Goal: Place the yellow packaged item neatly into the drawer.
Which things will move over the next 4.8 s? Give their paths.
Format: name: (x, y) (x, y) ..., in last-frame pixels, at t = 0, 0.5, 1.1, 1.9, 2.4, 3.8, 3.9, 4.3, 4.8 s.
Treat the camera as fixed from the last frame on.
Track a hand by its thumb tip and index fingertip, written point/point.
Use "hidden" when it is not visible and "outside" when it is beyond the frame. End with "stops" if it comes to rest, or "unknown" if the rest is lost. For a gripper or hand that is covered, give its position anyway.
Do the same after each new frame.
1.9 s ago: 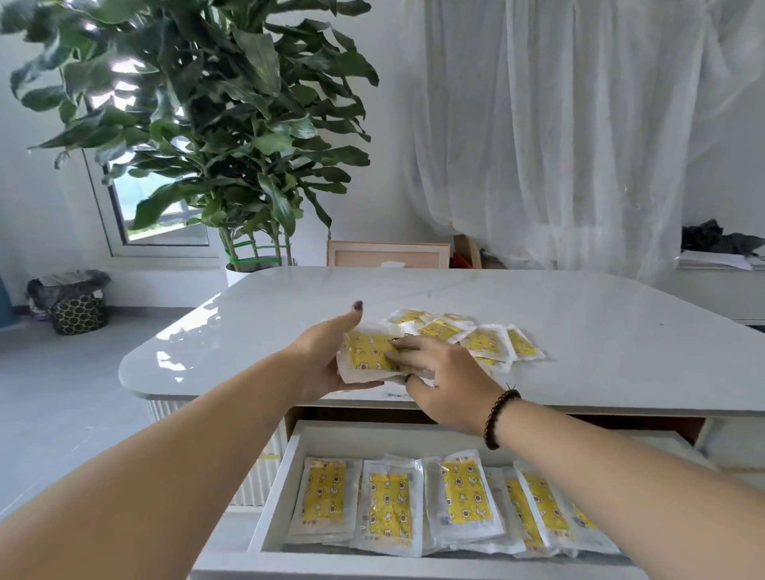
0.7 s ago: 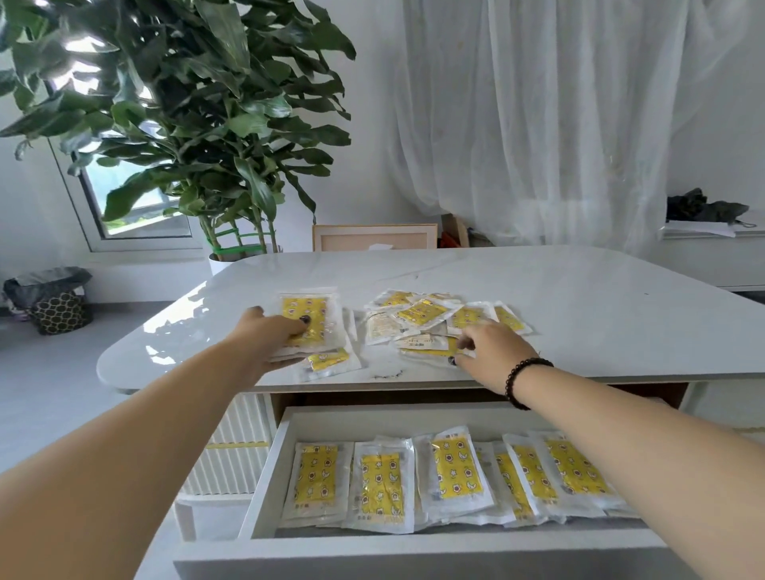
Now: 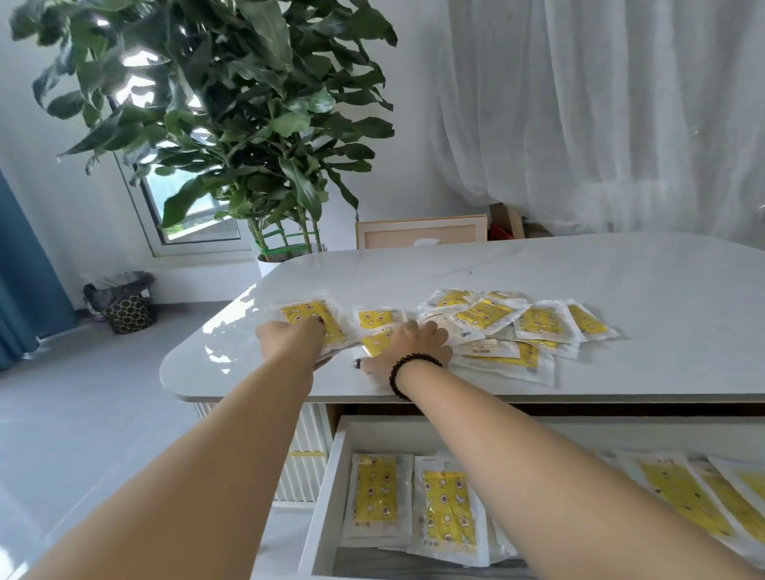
yellow packet in clear wrapper: (312, 323) (297, 310) (299, 325) (472, 440) (453, 402) (352, 375) (356, 386) (375, 394) (386, 388)
yellow packet in clear wrapper: (378, 344) (389, 296) (395, 299) (579, 345) (568, 409) (457, 485) (434, 485) (414, 480) (409, 492)
left hand: (317, 329)/(300, 321) (298, 318)/(278, 313) (293, 332)/(263, 288) (523, 413)/(522, 433) (468, 385)/(464, 414) (347, 368)/(370, 372) (352, 376)/(374, 381) (372, 385)/(391, 390) (372, 371)/(381, 363)
right hand: (359, 364)/(409, 331) (381, 294)/(409, 293) (387, 300)/(399, 301) (561, 321)/(541, 310) (548, 375)/(550, 348) (453, 458)/(463, 453) (432, 465)/(449, 460) (407, 466)/(437, 445) (442, 421)/(449, 440)

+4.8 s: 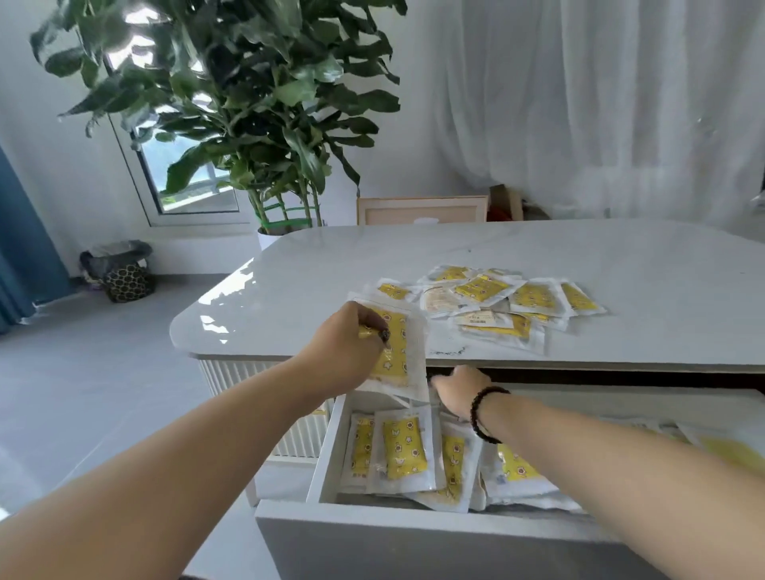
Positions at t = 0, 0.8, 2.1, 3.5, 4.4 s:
yellow packet in clear wrapper: (390, 347) (537, 382) (565, 454) (567, 457) (564, 447)
left hand: (378, 331)/(386, 325) (483, 335)/(498, 354) (476, 370)/(489, 389) (487, 521)/(495, 437) (449, 306)/(422, 279)
right hand: (438, 383)/(444, 399) (543, 379)/(534, 370) (546, 478)/(524, 424) (565, 504)/(513, 431) (512, 302)/(544, 290)

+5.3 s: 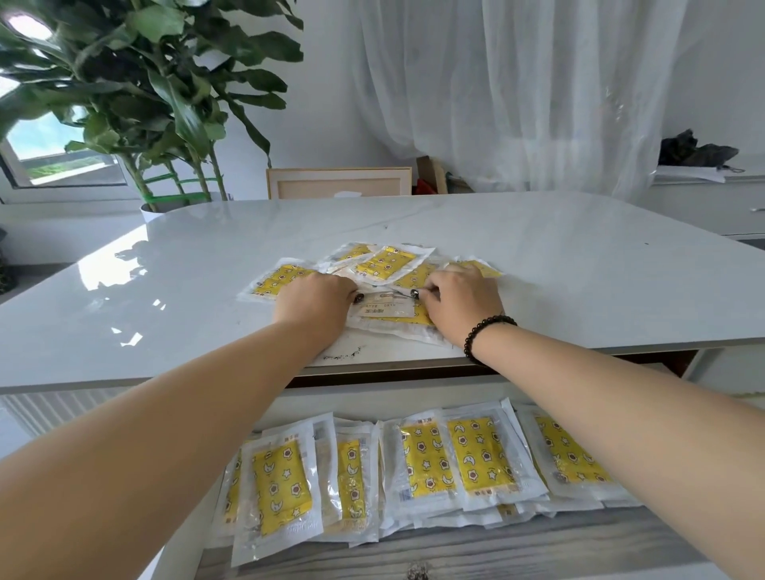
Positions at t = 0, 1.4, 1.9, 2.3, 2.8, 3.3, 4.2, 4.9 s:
bunch of yellow packets: (347, 285) (328, 273) (373, 300) (370, 295) (343, 276) (343, 279) (369, 287) (357, 273)
left hand: (345, 283)/(345, 292) (320, 274)/(304, 241) (369, 315)/(359, 302) (382, 317)/(357, 288) (343, 274)/(320, 262) (340, 286)/(327, 244) (357, 287)/(346, 253) (357, 283)/(335, 267)
right hand: (418, 285)/(427, 293) (412, 287)/(415, 248) (427, 275)/(444, 292) (415, 286)/(445, 267) (438, 272)/(428, 276) (441, 241)/(448, 262) (388, 269)/(371, 235) (407, 283)/(385, 246)

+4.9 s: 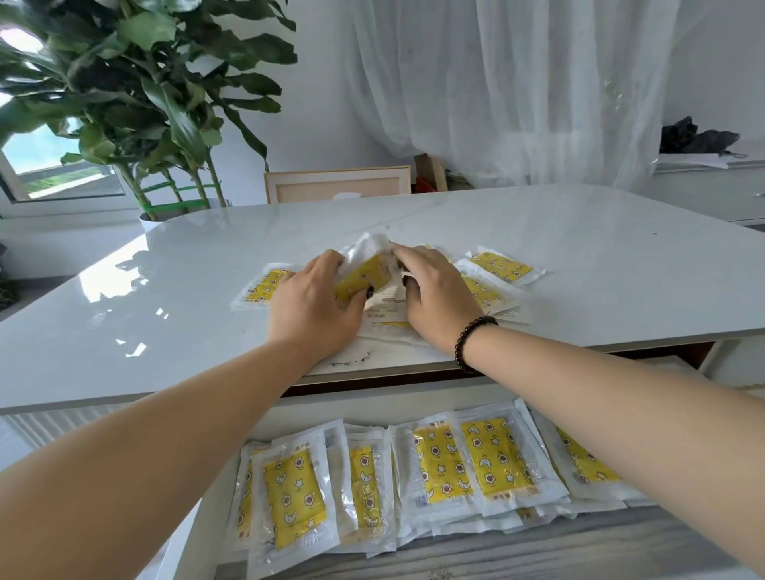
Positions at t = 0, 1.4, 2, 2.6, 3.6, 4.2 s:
bunch of yellow packets: (362, 275) (337, 273) (308, 262) (362, 289) (346, 247) (369, 274)
yellow packet in clear wrapper: hidden (423, 267) (421, 268) (450, 260) (443, 258) (421, 271)
left hand: (363, 285)/(339, 270) (346, 280)/(339, 278) (314, 250)/(310, 256) (375, 288)/(365, 291) (358, 253)/(346, 251) (376, 277)/(391, 272)
right hand: (413, 284)/(390, 246) (398, 261)/(402, 278) (451, 257)/(456, 242) (449, 269)/(453, 245) (442, 263)/(439, 243) (428, 254)/(429, 266)

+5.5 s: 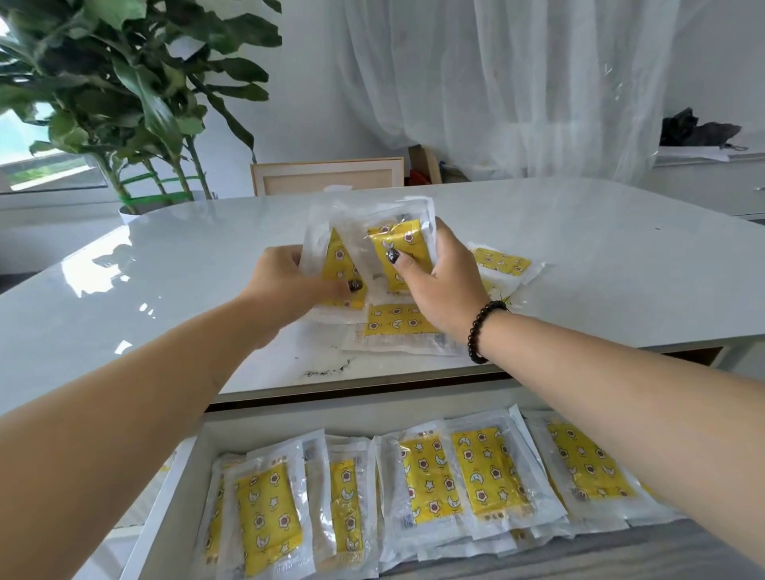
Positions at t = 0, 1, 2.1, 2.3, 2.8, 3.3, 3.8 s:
bunch of yellow packets: (339, 270) (307, 233) (218, 305) (212, 355) (219, 405) (214, 402) (292, 414)
yellow packet in clear wrapper: (400, 250) (387, 258) (412, 247) (415, 362) (384, 507) (384, 475) (382, 489)
left hand: (356, 291)/(344, 273) (332, 244)/(320, 238) (234, 302)/(202, 281) (225, 356)/(188, 342) (213, 429)/(195, 371) (208, 429)/(199, 374) (275, 438)/(259, 385)
right hand: (397, 247)/(403, 224) (396, 262)/(391, 233) (421, 240)/(428, 207) (418, 357)/(434, 298) (392, 473)/(409, 507) (394, 469)/(403, 447) (401, 453)/(415, 414)

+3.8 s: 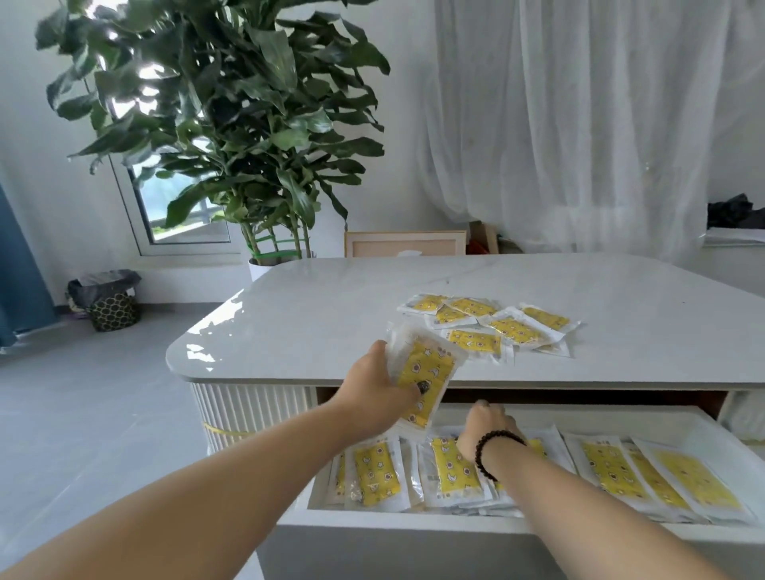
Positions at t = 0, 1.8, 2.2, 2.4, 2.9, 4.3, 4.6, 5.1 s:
bunch of yellow packets: (424, 378) hidden (626, 445) (583, 447) (578, 460) stops
yellow packet in clear wrapper: (473, 342) (473, 342) (473, 342) (473, 342) (473, 342) (457, 338) (459, 333) (456, 316)
left hand: (417, 388)/(408, 363) (416, 445)/(418, 457) (428, 445)/(429, 459) (442, 448)/(440, 463) (432, 448)/(439, 463) (439, 331)/(421, 318) (448, 337)/(436, 313) (449, 331)/(439, 314)

